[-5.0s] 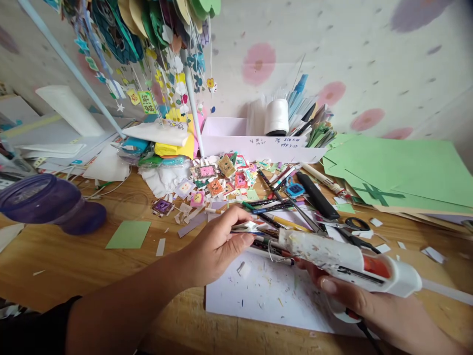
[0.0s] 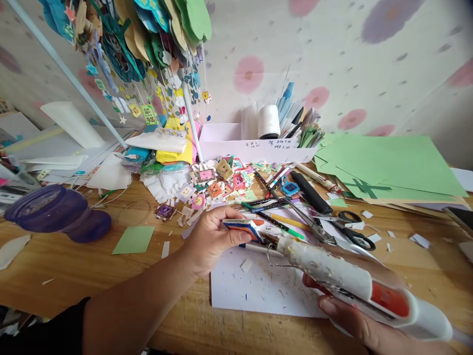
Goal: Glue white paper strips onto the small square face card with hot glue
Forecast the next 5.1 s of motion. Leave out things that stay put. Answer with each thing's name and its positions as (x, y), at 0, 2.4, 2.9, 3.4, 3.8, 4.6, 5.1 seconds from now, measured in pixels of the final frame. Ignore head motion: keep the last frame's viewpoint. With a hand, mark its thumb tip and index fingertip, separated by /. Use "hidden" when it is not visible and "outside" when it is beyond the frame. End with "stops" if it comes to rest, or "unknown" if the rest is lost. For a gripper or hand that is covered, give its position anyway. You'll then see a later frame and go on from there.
white hot glue gun: (351, 284) hidden hidden hidden (311, 228) (299, 237) (301, 233)
orange face card with blue border: (243, 229) (240, 227) (242, 228) (249, 224) (253, 231) (262, 266) (263, 259)
left hand: (256, 236)/(246, 222) (255, 231)/(246, 222) (254, 231)/(251, 225) (250, 226)/(248, 221) (262, 237)/(256, 224) (250, 234)/(243, 242) (266, 258)/(261, 247)

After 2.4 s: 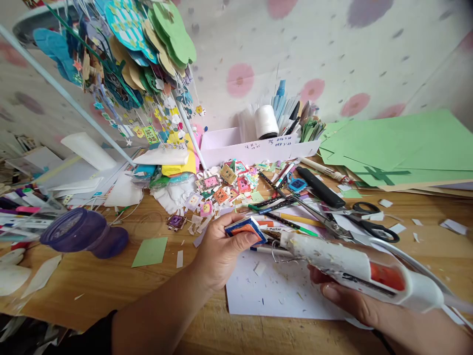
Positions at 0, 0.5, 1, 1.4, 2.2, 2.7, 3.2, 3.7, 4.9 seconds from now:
white hot glue gun: hidden hidden hidden (317, 226) (307, 236) (308, 232) (315, 222) (316, 220) (319, 222)
orange face card with blue border: (246, 231) (248, 232) (255, 227) (260, 234) (272, 268) (273, 262) (264, 238) (269, 244) (281, 255)
left hand: (260, 234)/(252, 225) (260, 234)/(257, 228) (255, 230)/(254, 224) (268, 239)/(262, 227) (257, 237)/(252, 246) (276, 260)/(271, 250) (263, 237)/(260, 229) (271, 244)/(268, 230) (263, 251)/(257, 253)

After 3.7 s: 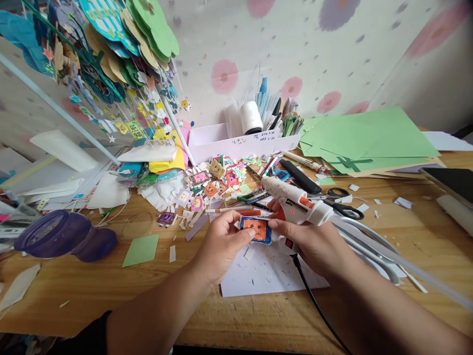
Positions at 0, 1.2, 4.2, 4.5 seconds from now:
white hot glue gun: (296, 204) (298, 205) (309, 195) (304, 196)
orange face card with blue border: (256, 230) (267, 238) (278, 228) (274, 233)
left hand: (258, 229)/(255, 218) (250, 236)/(245, 239) unknown
right hand: (270, 218)/(268, 194) (270, 220)/(279, 214) (284, 215)/(288, 207) (282, 217)/(284, 207)

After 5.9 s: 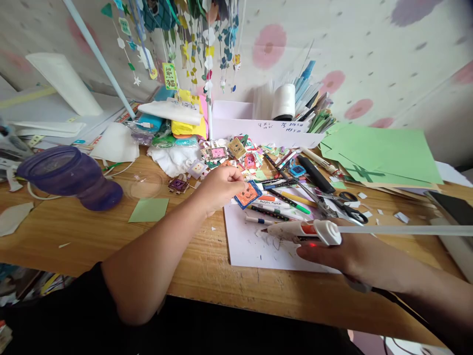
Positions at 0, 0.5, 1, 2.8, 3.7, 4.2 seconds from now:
white hot glue gun: (307, 233) (323, 248) (345, 270) hidden hidden (340, 256)
orange face card with blue border: (247, 193) (251, 209) (257, 223) (259, 204) (262, 205) (258, 210)
left hand: (250, 186)/(243, 189) (254, 198)/(254, 194) (257, 213)/(265, 218) (264, 203)/(260, 199) (270, 209)/(263, 195) (264, 217)/(265, 193)

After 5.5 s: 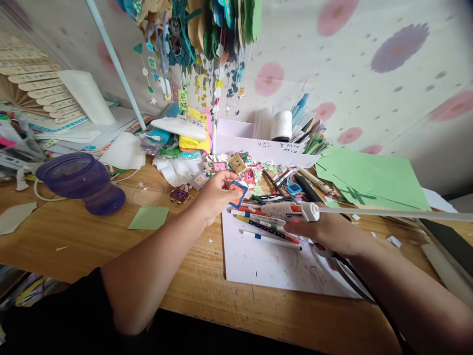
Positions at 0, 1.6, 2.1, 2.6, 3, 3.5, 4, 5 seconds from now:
white hot glue gun: (290, 212) (338, 243) (344, 257) (338, 256) (334, 258) (331, 264) (340, 265) (459, 297)
orange face card with blue border: (236, 193) (256, 213) (259, 210) (260, 210) (260, 211) (260, 209) (260, 211) (290, 233)
left hand: (242, 193)/(239, 179) (264, 210)/(268, 201) (265, 206)/(270, 198) (266, 210)/(267, 194) (267, 210)/(266, 192) (269, 217)/(263, 192) (269, 220)/(264, 193) (299, 252)/(295, 215)
right hand: (284, 224)/(281, 222) (310, 254)/(307, 253) (311, 265)/(305, 259) (313, 258)/(321, 270) (311, 260)/(323, 275) (311, 261)/(308, 264) (310, 268)/(305, 268) (406, 291)/(390, 268)

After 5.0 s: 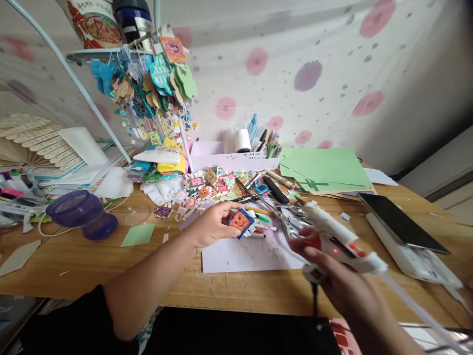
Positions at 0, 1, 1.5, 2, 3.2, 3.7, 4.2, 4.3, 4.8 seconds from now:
white hot glue gun: (338, 242) (381, 241) (367, 238) (352, 236) hidden (344, 231) (367, 226) (366, 227) (355, 227)
orange face card with blue border: (240, 223) (259, 220) (227, 229) (233, 240) (233, 223) (231, 224) (234, 222) (228, 223) (232, 225)
left hand: (244, 234)/(245, 209) (264, 230)/(258, 212) (228, 235)/(226, 223) (230, 242)/(230, 237) (226, 224)/(233, 224) (231, 225)/(230, 223) (231, 222)/(230, 219) (231, 221)/(230, 218) (232, 225)/(232, 223)
right hand: (310, 246)/(308, 234) (353, 243)/(351, 240) unknown

